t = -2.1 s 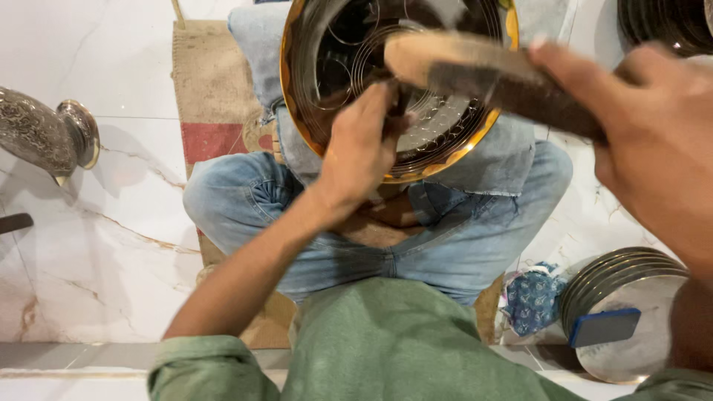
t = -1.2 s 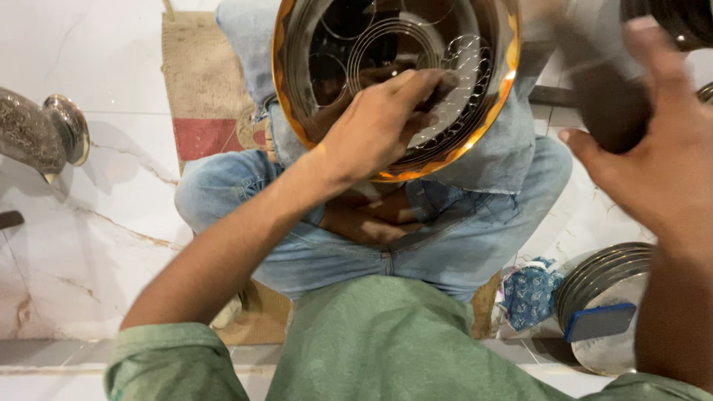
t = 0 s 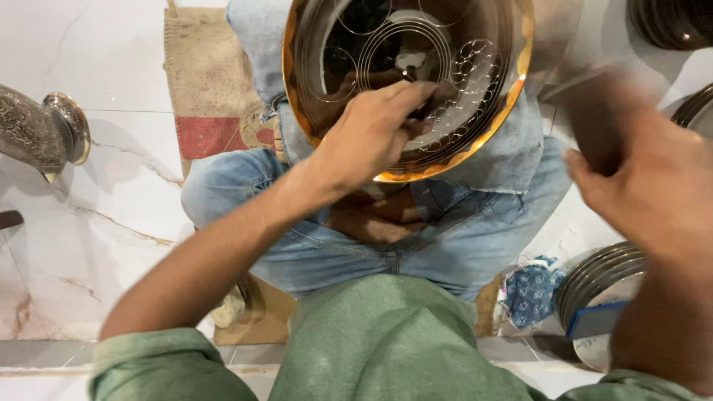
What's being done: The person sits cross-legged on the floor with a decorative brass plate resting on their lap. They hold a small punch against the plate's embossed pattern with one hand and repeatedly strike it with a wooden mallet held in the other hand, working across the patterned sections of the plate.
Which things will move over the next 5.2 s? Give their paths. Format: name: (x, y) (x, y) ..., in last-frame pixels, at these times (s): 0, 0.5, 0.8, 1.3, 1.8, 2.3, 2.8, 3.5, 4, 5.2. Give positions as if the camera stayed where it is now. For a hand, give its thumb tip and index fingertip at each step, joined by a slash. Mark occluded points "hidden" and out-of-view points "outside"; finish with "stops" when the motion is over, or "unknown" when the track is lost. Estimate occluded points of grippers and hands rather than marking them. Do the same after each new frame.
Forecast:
wooden mallet: (590, 111) (480, 85) (618, 96) (554, 155) (519, 231) (602, 141) (453, 92) (494, 39) (625, 150) (523, 169)
small metal punch: (432, 100) (373, 101) (444, 103) (465, 124) (463, 174) (438, 119) (359, 131) (338, 107) (385, 93) (455, 135)
left hand: (400, 128)/(441, 88) (396, 104)/(385, 82) (436, 129)/(459, 76) (444, 150)/(474, 112) (438, 181)/(469, 177) (427, 142)/(446, 105) (380, 138)/(363, 117) (368, 93)/(346, 88) (404, 116)/(388, 76) (436, 161)/(473, 130)
right hand: (568, 155)/(610, 96) (559, 156)/(554, 63) (559, 155)/(652, 97) (548, 200)/(586, 139) (477, 253)/(500, 241) (537, 195)/(584, 125) (543, 106)/(448, 44) (473, 115)/(528, 10) (520, 144)/(598, 103) (514, 210)/(554, 170)

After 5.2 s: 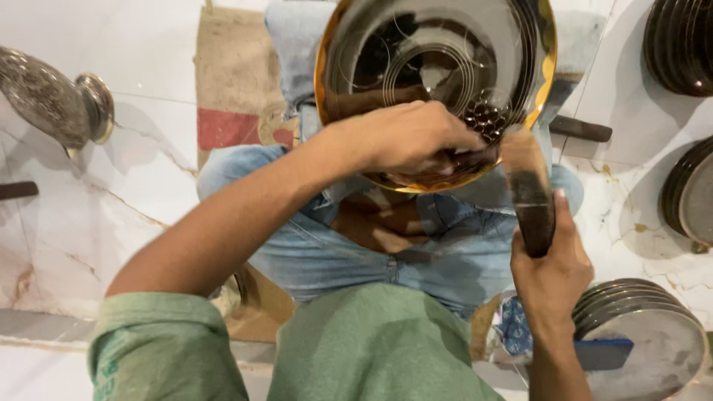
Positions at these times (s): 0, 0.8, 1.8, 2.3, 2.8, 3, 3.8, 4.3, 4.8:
wooden mallet: (530, 195) (512, 102) (601, 147) (517, 221) (562, 172) (519, 134) (526, 76) (576, 153) (515, 136)
small metal punch: (468, 154) (413, 119) (451, 138) (457, 166) (449, 130) (429, 118) (395, 126) (425, 123) (411, 118)
left hand: (446, 178)/(485, 151) (413, 140)/(422, 103) (438, 165)/(456, 137) (441, 179)/(485, 167) (427, 150)/(459, 113) (424, 146)/(441, 106) (404, 145)/(399, 112) (419, 152)/(433, 106) (414, 143)/(418, 106)
right hand: (518, 235)/(562, 199) (561, 147)/(551, 66) (543, 199)/(589, 146) (491, 247)/(548, 225) (525, 196)/(592, 154) (533, 182)/(578, 109) (543, 137)/(556, 38) (535, 204)/(598, 149) (534, 193)/(561, 118)

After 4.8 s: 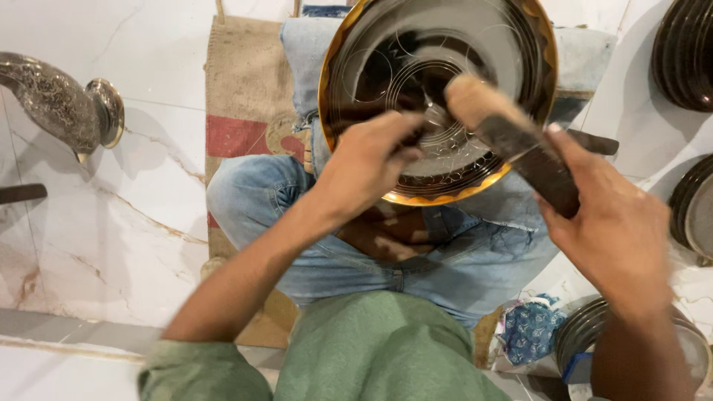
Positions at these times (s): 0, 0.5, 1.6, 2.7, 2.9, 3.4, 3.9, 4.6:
wooden mallet: (521, 147) (534, 115) (619, 170) (469, 63) (564, 65) (553, 104) (532, 232) (528, 139)
small metal punch: (418, 128) (379, 111) (446, 137) (389, 131) (387, 132) (433, 131) (466, 182) (425, 134)
dark brass plate with gold rim: (437, 94) (432, 74) (440, 95) stops
left hand: (420, 152)/(426, 117) (401, 108)/(387, 90) (429, 159)/(460, 123) (409, 147)/(395, 117) (409, 144)/(388, 117) (426, 156)/(440, 118) (442, 195)/(482, 180) (419, 158)/(438, 114)
right hand: (540, 204)/(568, 131) (486, 165)/(552, 114) (545, 185)/(628, 142) (534, 128)/(533, 38) (537, 102)/(604, 15) (577, 179)/(581, 101) (494, 250)/(541, 240) (549, 177)/(601, 101)

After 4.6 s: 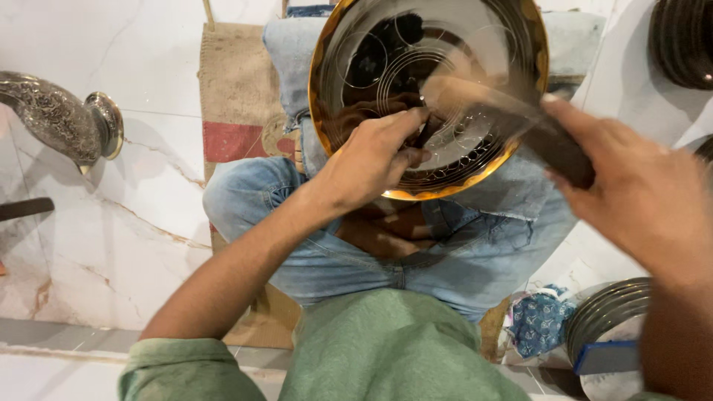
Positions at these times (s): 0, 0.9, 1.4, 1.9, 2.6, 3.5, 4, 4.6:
wooden mallet: (524, 128) (504, 73) (501, 99) (493, 81) (548, 94) (405, 77) (401, 54) (465, 100)
small metal punch: (419, 129) (399, 134) (411, 137) (406, 134) (281, 150) (343, 132) (345, 144) (378, 129)
left hand: (414, 154)/(430, 108) (413, 152)/(406, 123) (416, 152)/(417, 119) (424, 151)/(413, 127) (308, 145)/(286, 135) (367, 138)/(352, 129) (373, 145)/(354, 136) (395, 138)/(386, 107)
right hand: (547, 165)/(595, 85) (555, 141)/(529, 57) (569, 153)/(538, 74) (571, 160)/(527, 72) (500, 147)/(566, 92) (521, 107)/(434, 38) (490, 105)/outside (556, 156)/(493, 67)

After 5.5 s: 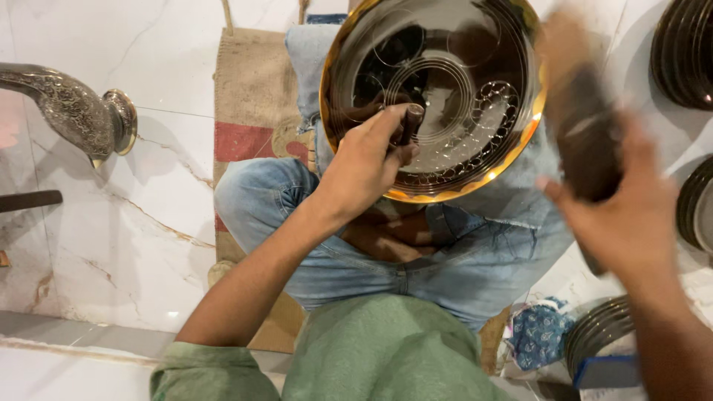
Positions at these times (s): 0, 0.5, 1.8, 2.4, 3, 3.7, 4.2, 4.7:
wooden mallet: (585, 128) (417, 84) (405, 49) (572, 110) (551, 197) (671, 189) (472, 110) (548, 124)
small metal punch: (408, 125) (370, 148) (362, 157) (435, 141) (363, 78) (398, 130) (393, 142) (452, 128)
left hand: (413, 149)/(412, 107) (390, 156)/(373, 135) (389, 157)/(375, 152) (435, 163)/(440, 138) (397, 97)/(392, 61) (424, 139)/(401, 114) (418, 140)/(401, 128) (445, 150)/(461, 113)
right hand: (542, 186)/(621, 114) (519, 144)/(453, 56) (475, 126)/(440, 6) (567, 185)/(616, 107) (492, 219)/(555, 196) (584, 167)/(680, 143) (560, 136)/(491, 55) (574, 185)/(586, 133)

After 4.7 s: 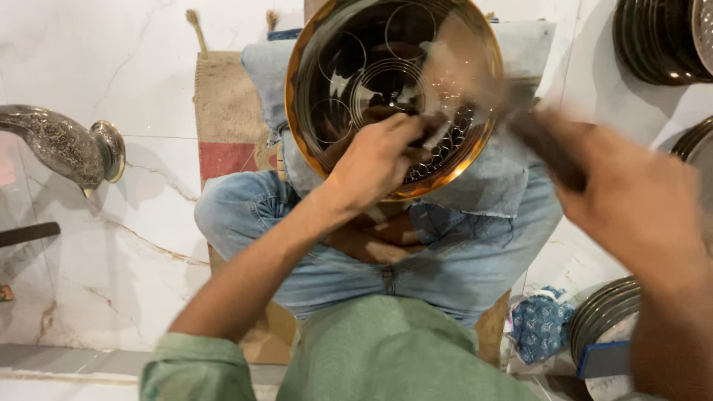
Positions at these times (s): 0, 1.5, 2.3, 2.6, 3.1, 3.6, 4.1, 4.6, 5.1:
wooden mallet: (518, 117) (539, 199) (541, 74) (453, 66) (594, 149) (539, 222) (541, 197) (495, 116) (394, 95)
small metal punch: (426, 129) (455, 149) (361, 136) (375, 129) (438, 139) (457, 148) (452, 144) (364, 130) (356, 139)
left hand: (422, 152)/(432, 115) (433, 168)/(461, 140) (388, 139)/(363, 122) (393, 141)/(379, 119) (429, 161)/(449, 126) (428, 169)/(468, 141) (430, 165)/(461, 134) (391, 128)/(365, 110) (382, 133)/(361, 116)
right hand: (551, 175)/(554, 123) (521, 240)/(555, 185) (476, 111)/(515, 3) (525, 128)/(486, 31) (523, 195)/(580, 143) (485, 248)/(561, 216) (512, 219)/(564, 183) (537, 164)/(532, 90) (499, 123)/(421, 30)

